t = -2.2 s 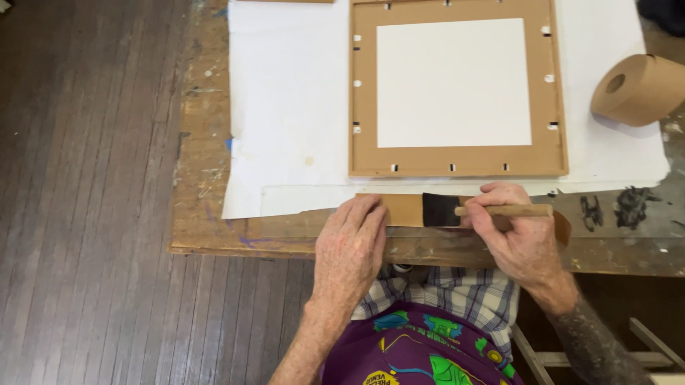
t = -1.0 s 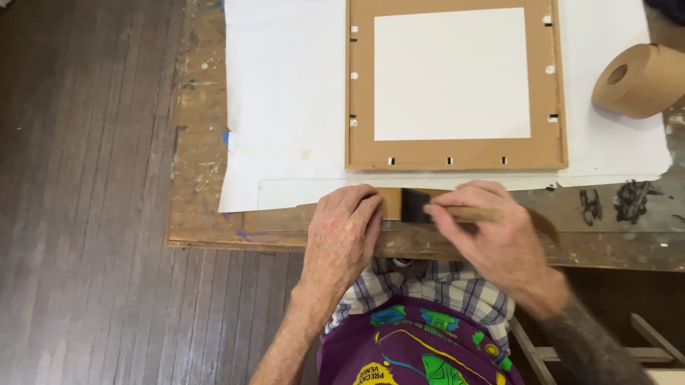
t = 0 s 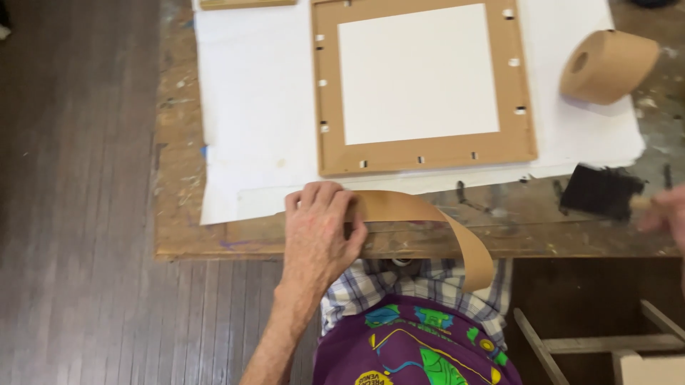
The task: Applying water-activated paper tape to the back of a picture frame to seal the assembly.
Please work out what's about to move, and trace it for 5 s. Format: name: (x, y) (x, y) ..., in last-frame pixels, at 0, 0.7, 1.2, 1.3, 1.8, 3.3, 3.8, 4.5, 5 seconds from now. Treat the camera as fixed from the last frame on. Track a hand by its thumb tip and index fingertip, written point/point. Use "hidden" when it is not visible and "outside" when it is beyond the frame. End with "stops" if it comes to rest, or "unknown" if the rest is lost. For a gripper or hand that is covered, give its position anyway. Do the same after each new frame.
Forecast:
black foam brush with wooden handle: (621, 197) (479, 196) (465, 192) (463, 189) (404, 196) (566, 86) outside hidden hidden
strip of brown paper tape: (423, 207) (418, 201) (422, 201) (421, 201) (381, 202) (432, 199) (432, 204) (453, 205) (445, 198)
left hand: (359, 220)/(352, 203) (357, 212)/(354, 203) (462, 244)/(455, 234) (473, 239)/(463, 228) (483, 252)/(461, 245) (475, 249)/(464, 215) (438, 220)/(465, 204) (464, 218)/(456, 195) (368, 229)/(337, 186)
right hand: (657, 214)/(642, 203) (470, 206)/(477, 193) (455, 203)/(463, 192) (454, 200)/(462, 187) (396, 212)/(403, 199) (545, 85)/(523, 100) outside (540, 221)/(545, 213) (547, 209)/(544, 176)

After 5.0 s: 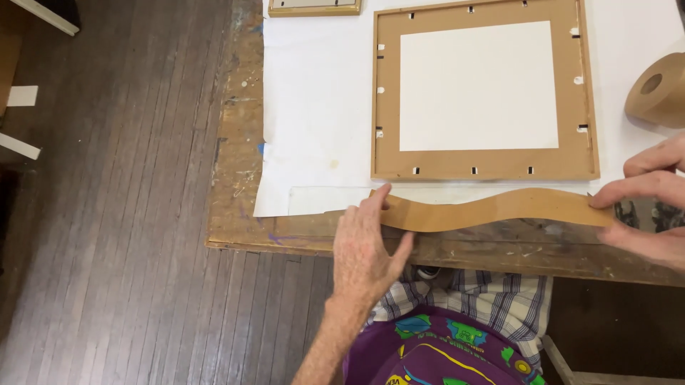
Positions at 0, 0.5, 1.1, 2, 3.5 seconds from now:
strip of brown paper tape: (492, 207) (509, 181) (473, 160) (473, 163) (479, 165)
left hand: (410, 232)/(384, 187) (376, 201)/(370, 161) (381, 160)/(378, 123) stops

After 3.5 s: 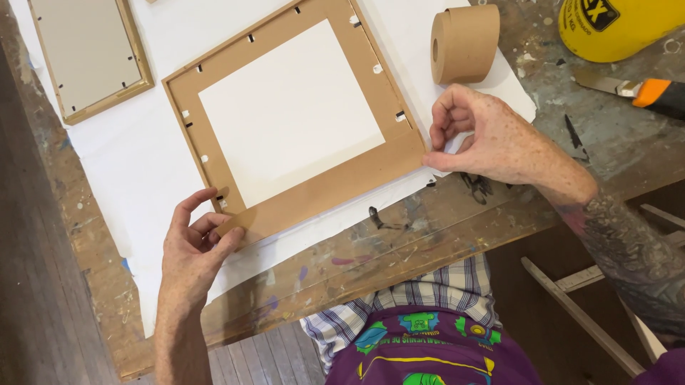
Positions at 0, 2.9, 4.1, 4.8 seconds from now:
strip of brown paper tape: (326, 191) (378, 163) (338, 186) (344, 182)
left hand: (239, 231)/(219, 191) (244, 247)/(214, 200) (285, 268)/(265, 243) (255, 271)/(243, 249)
right hand: (426, 163)/(440, 133) (490, 126)/(515, 118) (300, 280)/(283, 259) (417, 218)/(415, 195)

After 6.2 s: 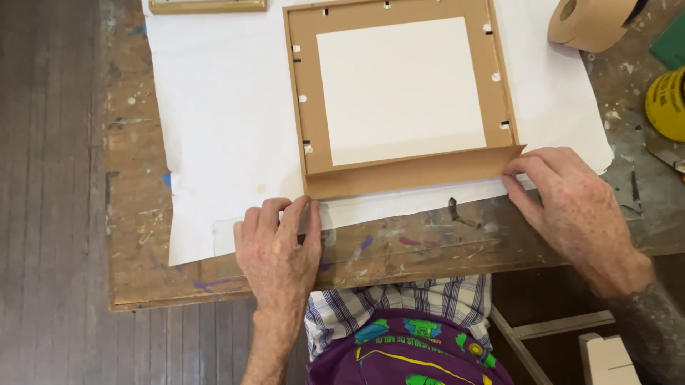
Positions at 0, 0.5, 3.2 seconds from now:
left hand: (312, 202)/(304, 200) (310, 198)/(303, 202) (321, 206)/(321, 194)
right hand: (505, 183)/(511, 173) (471, 190)/(475, 176) unknown

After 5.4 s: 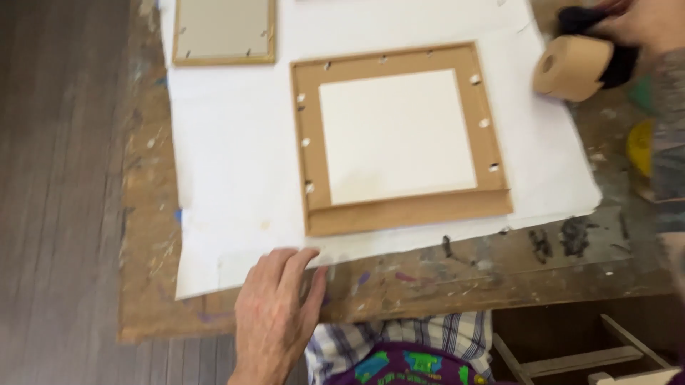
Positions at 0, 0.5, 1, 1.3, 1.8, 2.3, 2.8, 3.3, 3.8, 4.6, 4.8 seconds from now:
strip of brown paper tape: (409, 212) (409, 212) (409, 212) (402, 212) (403, 207) (415, 205) (407, 204) (410, 203) (476, 194) (380, 210) (361, 216)
black cloth: hidden hidden (529, 214) (504, 215) (355, 226) (345, 230) (444, 234) (450, 205) (328, 210) (330, 195) (316, 201)
left hand: (323, 268)/(314, 251) (323, 253)/(310, 232) (330, 251)/(317, 235) (307, 237)/(301, 226) (307, 235)/(304, 225) (292, 237)/(298, 229) (287, 238)/(296, 229) (290, 235)/(297, 231) (290, 235)/(295, 230) (295, 237)/(300, 234) (300, 237)/(302, 227)

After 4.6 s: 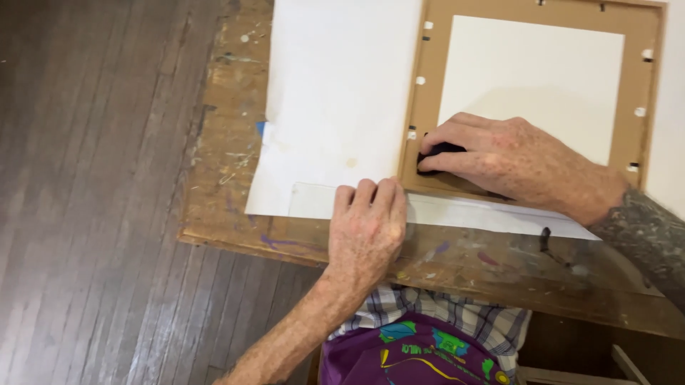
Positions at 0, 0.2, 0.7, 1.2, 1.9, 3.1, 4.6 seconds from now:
strip of brown paper tape: (460, 186) (436, 187) (491, 197) (477, 197) stops
black cloth: (441, 156) (425, 159) (599, 201) (665, 191) (510, 183) (443, 195) (559, 194)
right hand: (456, 168)/(419, 162) (438, 168)/(417, 171) (654, 226)/(592, 211) (679, 191)/(643, 172) (542, 199)/(501, 189) (462, 196)/(435, 184) (573, 212)/(545, 198)

